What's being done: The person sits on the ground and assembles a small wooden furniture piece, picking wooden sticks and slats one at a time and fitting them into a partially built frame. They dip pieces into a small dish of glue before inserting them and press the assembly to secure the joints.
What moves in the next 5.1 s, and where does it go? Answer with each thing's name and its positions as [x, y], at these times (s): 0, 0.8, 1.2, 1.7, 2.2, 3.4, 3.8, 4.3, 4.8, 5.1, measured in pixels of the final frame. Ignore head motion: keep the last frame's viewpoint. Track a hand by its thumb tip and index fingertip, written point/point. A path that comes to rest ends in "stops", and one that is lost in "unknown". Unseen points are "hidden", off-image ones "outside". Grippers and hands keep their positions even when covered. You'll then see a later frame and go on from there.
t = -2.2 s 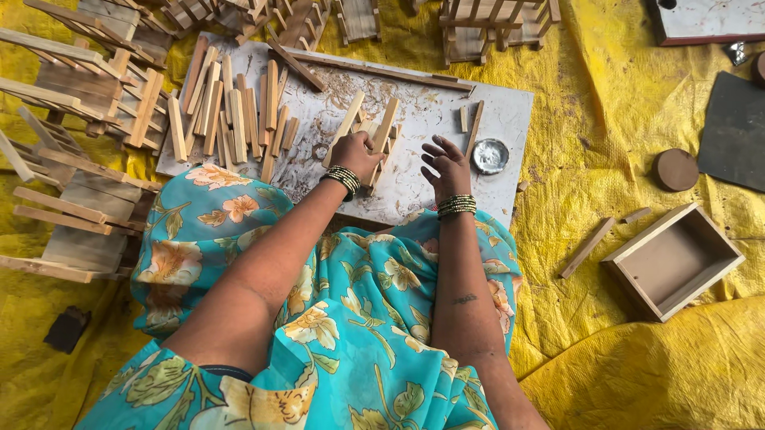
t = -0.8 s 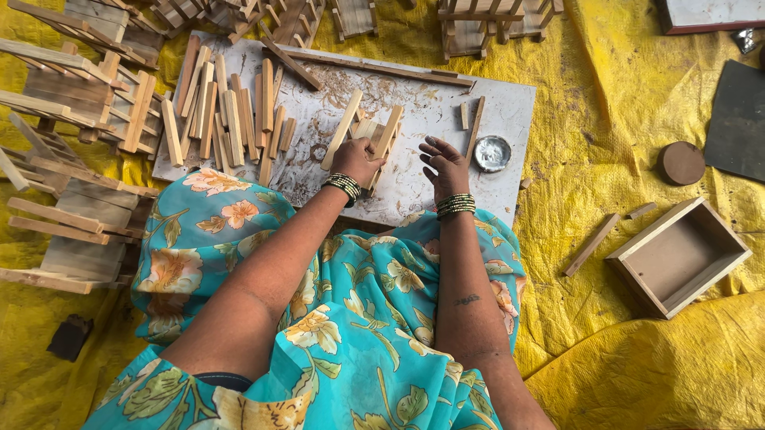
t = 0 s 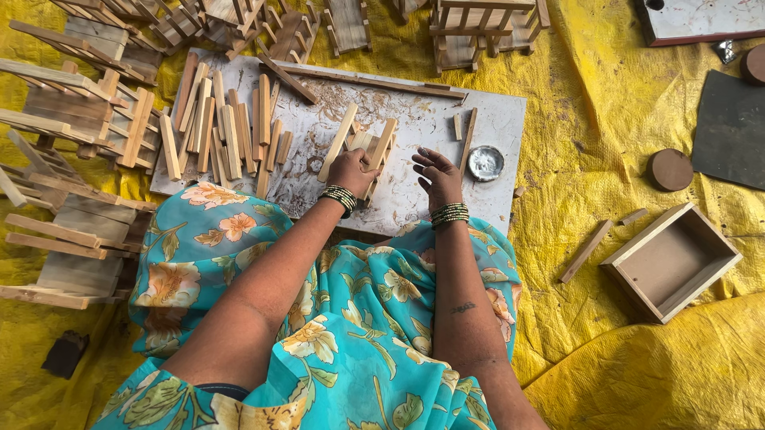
left hand: [386, 171]/[371, 159] [388, 169]/[374, 159] [389, 169]/[374, 159] [389, 170]/[374, 159] [391, 171]/[376, 158] [390, 172]/[375, 161] [390, 171]/[374, 160] [392, 157]/[373, 148] [444, 252]/[464, 238] [399, 218]/[408, 203]
right hand: [421, 166]/[418, 143] [423, 166]/[420, 143] [422, 167]/[419, 143] [423, 166]/[420, 143] [425, 167]/[422, 144] [423, 169]/[419, 145] [422, 168]/[418, 144] [427, 171]/[423, 147] [434, 174]/[430, 151] [426, 161]/[463, 128]

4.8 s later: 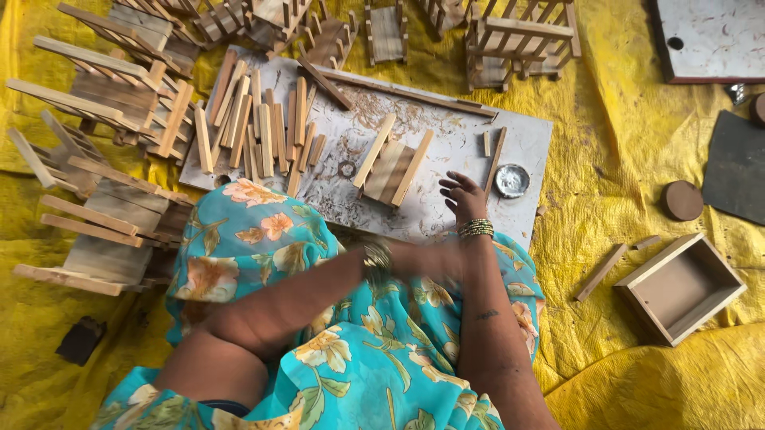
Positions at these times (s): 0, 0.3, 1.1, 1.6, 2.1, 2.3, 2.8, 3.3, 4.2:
wooden cart frame with top rails: [391, 167] [391, 167] [408, 180] [410, 181] [408, 184] [407, 183] [406, 182] [404, 184] [416, 186]
left hand: [459, 264]/[477, 252] [417, 229]/[426, 215] [355, 164]/[356, 161] [355, 168]/[356, 164] [354, 174]/[353, 169] [354, 174]/[353, 170] [356, 175]/[353, 170] [374, 172]/[377, 169] [389, 191]/[388, 186]
right hand: [448, 188]/[445, 166] [443, 175]/[481, 147] [414, 202]/[457, 149] [414, 204]/[455, 151] [412, 207]/[449, 154] [411, 206]/[448, 154] [408, 203]/[445, 148] [435, 196]/[451, 168] [437, 210]/[452, 179]

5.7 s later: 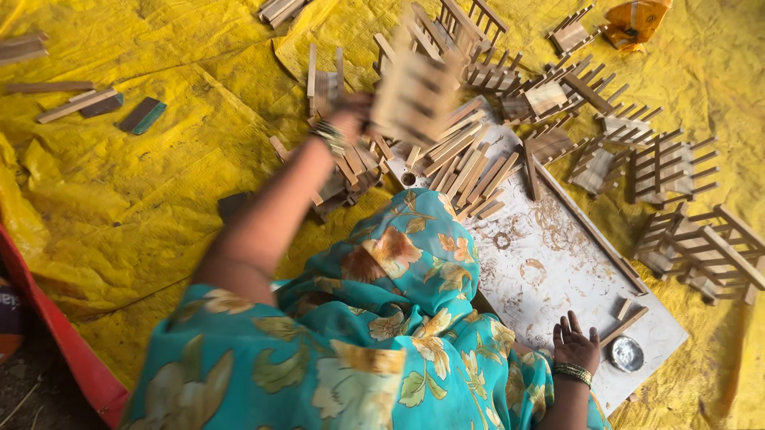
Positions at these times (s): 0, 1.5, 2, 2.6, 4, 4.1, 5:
wooden cart frame with top rails: [414, 90] [273, 101] stops
wooden base with upright pegs: [546, 96] [546, 96] [546, 96] [546, 96] [524, 112] [524, 112] [544, 268]
left hand: [387, 102]/[393, 100] [266, 135]/[273, 134] [224, 123]/[221, 115] [375, 11]/[380, 2] [514, 117]/[504, 125] [511, 116]/[502, 123] [524, 270]/[521, 271]
right hand: [597, 317]/[580, 301] [605, 384]/[634, 369] [575, 369]/[598, 359] [523, 301]/[537, 282] [470, 311]/[473, 295] [468, 310]/[470, 295] [623, 371]/[646, 366]

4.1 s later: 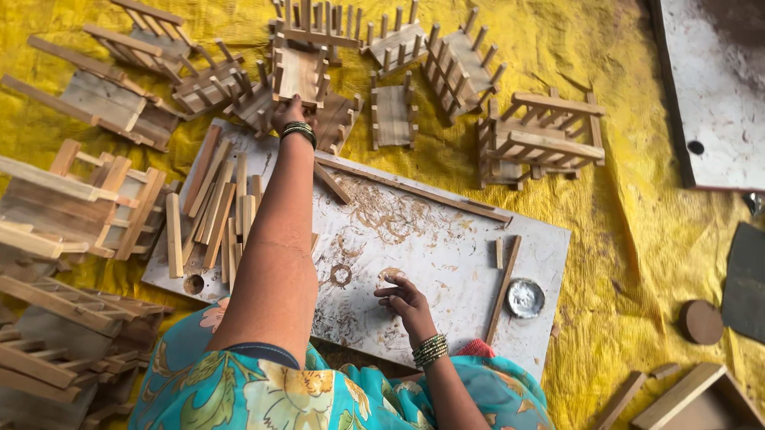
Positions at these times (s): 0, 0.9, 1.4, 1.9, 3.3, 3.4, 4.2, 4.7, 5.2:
wooden base with upright pegs: [299, 73] [431, 232] [436, 257] [441, 266] [441, 292] [439, 289] [445, 283] stops
left hand: [296, 82]/[295, 93] [412, 229]/[411, 232] [420, 259]/[419, 257] [429, 267]/[435, 268] [430, 243]/[433, 236] [429, 236]/[433, 232] [455, 183]/[441, 202] [460, 187]/[441, 177] [277, 194]/[275, 197]
right hand: [392, 299]/[387, 279] [544, 269]/[560, 249] [509, 250]/[521, 230] [465, 259]/[481, 230] [460, 255]/[462, 229] [459, 258]/[460, 232] [465, 264]/[484, 231] [470, 257]/[490, 228] [507, 257]/[524, 229]

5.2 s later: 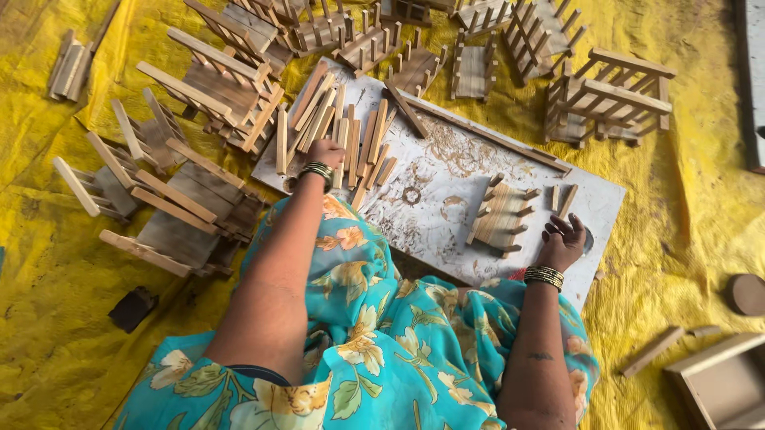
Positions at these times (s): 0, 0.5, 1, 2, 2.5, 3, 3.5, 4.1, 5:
wooden stick: [361, 190] [397, 189] [428, 189] [449, 207] [449, 207] [449, 207] [449, 207] [451, 209] [417, 185]
wooden stick: [378, 130] [378, 130] [378, 130] [378, 130] [406, 157] [438, 200] [441, 205] [444, 209] [417, 183]
left hand: [353, 142]/[350, 146] [372, 175]/[367, 179] [431, 206]/[420, 198] [370, 161]/[361, 155] [399, 170]/[399, 170] [426, 211]/[426, 203] [428, 223]/[437, 202] [435, 230]/[441, 206] [406, 203]/[393, 183]
right hand: [556, 227]/[577, 203] [564, 261]/[580, 239] [558, 267]/[571, 247] [531, 249]/[538, 231] [526, 245]/[532, 226] [522, 245]/[524, 225] [518, 246]/[519, 226] [518, 250]/[519, 232] [510, 246]/[514, 226]

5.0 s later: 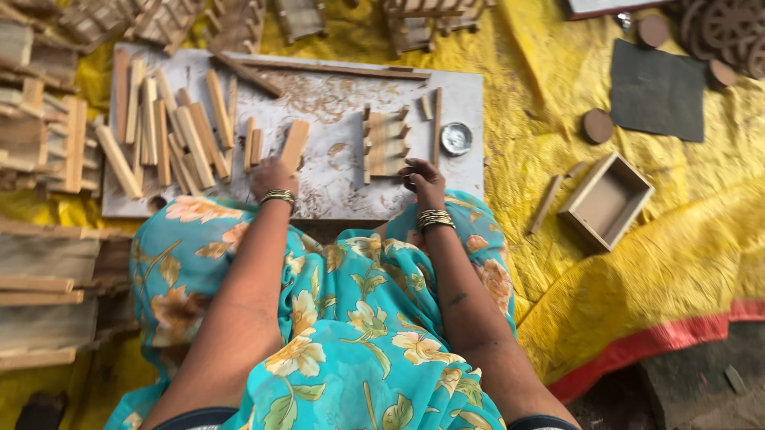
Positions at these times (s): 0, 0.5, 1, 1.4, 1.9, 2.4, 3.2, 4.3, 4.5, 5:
wooden stick: [290, 146] [278, 138] [272, 130] [295, 125] [309, 137] [311, 136] [316, 133] [328, 137] stops
left hand: [298, 169]/[275, 155] [290, 157]/[278, 154] [270, 144]/[271, 146] [291, 143]/[293, 146] [301, 161]/[303, 163] [305, 157]/[305, 160] [310, 156]/[312, 157] [321, 164]/[322, 164] stops
right hand: [407, 168]/[403, 148] [410, 159]/[406, 138] [485, 149]/[489, 123] [449, 162]/[470, 135] [440, 160]/[463, 140] [460, 152]/[467, 141] [470, 147]/[466, 117] [415, 139]/[387, 122] [421, 140]/[396, 117] [407, 139]/[383, 122]

